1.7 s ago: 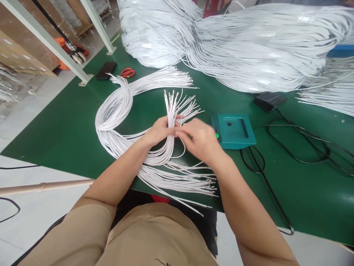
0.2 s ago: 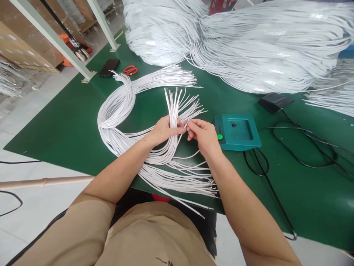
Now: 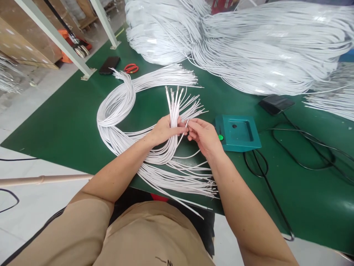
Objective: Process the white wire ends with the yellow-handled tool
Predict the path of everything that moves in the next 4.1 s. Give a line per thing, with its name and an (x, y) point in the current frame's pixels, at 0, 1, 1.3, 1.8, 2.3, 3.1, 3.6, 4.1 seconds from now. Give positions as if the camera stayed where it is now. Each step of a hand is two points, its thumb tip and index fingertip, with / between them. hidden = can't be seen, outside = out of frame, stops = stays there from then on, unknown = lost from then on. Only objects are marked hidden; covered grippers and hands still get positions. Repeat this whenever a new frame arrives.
left hand: (188, 130)/(178, 125) (187, 128)/(185, 118) (187, 130)/(185, 121) (185, 130)/(186, 119) (184, 130)/(185, 121) (182, 131)/(184, 124) (185, 126)/(184, 114) (186, 127)/(185, 118)
right hand: (188, 122)/(187, 123) (198, 123)/(197, 122) (190, 117)/(189, 120) (201, 125)/(199, 123) (201, 127)/(198, 126) (215, 119)/(216, 111) (173, 138)/(174, 139) (178, 146)/(182, 156)

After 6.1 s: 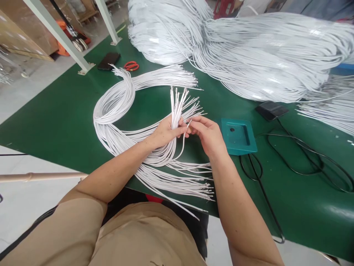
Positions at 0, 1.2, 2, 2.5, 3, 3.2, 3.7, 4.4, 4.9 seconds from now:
left hand: (191, 128)/(180, 127) (190, 127)/(187, 118) (187, 128)/(186, 118) (185, 131)/(185, 122) (185, 134)/(186, 125) (184, 134)/(186, 125) (185, 129)/(184, 119) (186, 127)/(186, 120) (189, 133)/(182, 127)
right hand: (190, 123)/(188, 121) (188, 122)/(187, 124) (199, 127)/(198, 125) (201, 128)/(197, 129) (201, 125)/(199, 122) (214, 120)/(218, 111) (204, 120)/(205, 116) (178, 144)/(182, 154) (201, 113)/(199, 119)

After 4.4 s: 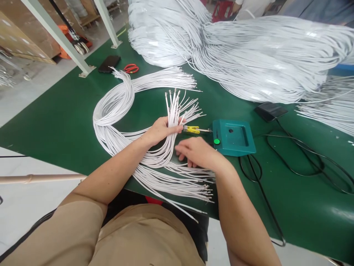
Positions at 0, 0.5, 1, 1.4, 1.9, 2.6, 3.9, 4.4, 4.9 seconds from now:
left hand: (184, 128)/(184, 121) (188, 134)/(181, 128) (188, 134)/(180, 129) (190, 131)/(180, 127) (188, 130)/(186, 119) (189, 132)/(190, 122) (181, 135)/(182, 125) (182, 135)/(184, 127) (183, 132)/(183, 124)
right hand: (177, 145)/(180, 155) (199, 115)/(197, 120) (190, 120)/(190, 124) (188, 123)/(189, 123) (188, 122)/(189, 123) (184, 125)/(185, 130) (203, 128)/(198, 130) (212, 121)/(212, 117) (215, 121)/(215, 117)

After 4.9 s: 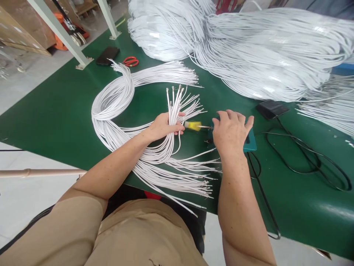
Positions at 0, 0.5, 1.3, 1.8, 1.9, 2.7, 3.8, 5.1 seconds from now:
left hand: (184, 128)/(185, 119) (186, 126)/(185, 122) (186, 133)/(187, 120) (185, 131)/(177, 125) (186, 131)/(178, 125) (186, 129)/(185, 120) (183, 129)/(186, 118) (181, 130)/(184, 122)
right hand: (217, 118)/(217, 114) (172, 141)/(173, 144) (181, 124)/(184, 128) (182, 122)/(186, 127) (184, 121)/(185, 127) (187, 121)/(187, 123) (189, 122)/(187, 127) (217, 118)/(218, 111)

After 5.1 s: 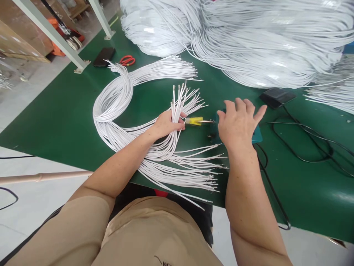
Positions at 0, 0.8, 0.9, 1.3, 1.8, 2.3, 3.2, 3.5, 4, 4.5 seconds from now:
bundle of white wires: (173, 137) (170, 132) (169, 132) (169, 130) (175, 136) (169, 132) (172, 137) stops
left hand: (183, 127)/(185, 118) (184, 116)/(184, 111) (183, 115)/(182, 111) (182, 113)/(183, 111) (188, 124)/(187, 118) (184, 117)/(174, 112) (191, 122)/(182, 116) (191, 123)/(186, 111) (188, 127)/(192, 113) (188, 126)/(189, 114)
right hand: (219, 111)/(219, 104) (174, 134)/(172, 137) (173, 135)/(172, 136) (172, 139)/(176, 143) (189, 116)/(189, 122) (181, 125)/(183, 130) (188, 116)/(186, 117) (189, 117)/(188, 117) (190, 121)/(196, 124) (192, 112)/(189, 117)

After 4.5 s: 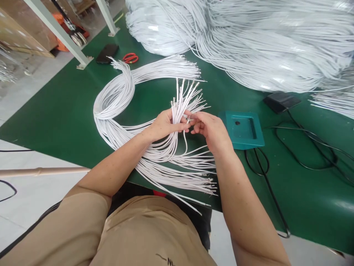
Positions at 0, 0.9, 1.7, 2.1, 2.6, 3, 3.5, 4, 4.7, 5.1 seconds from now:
left hand: (190, 127)/(191, 115) (186, 125)/(188, 115) (185, 128)/(185, 118) (186, 125)/(184, 114) (186, 118)/(186, 114) (189, 122)/(187, 112) (192, 131)/(186, 125) (193, 122)/(180, 119) (193, 123)/(180, 120) (191, 123)/(187, 113)
right hand: (194, 113)/(190, 118) (204, 121)/(202, 125) (220, 114)/(223, 106) (204, 115)/(203, 112) (171, 140)/(178, 143) (179, 144)/(183, 154) (192, 115)/(195, 119) stops

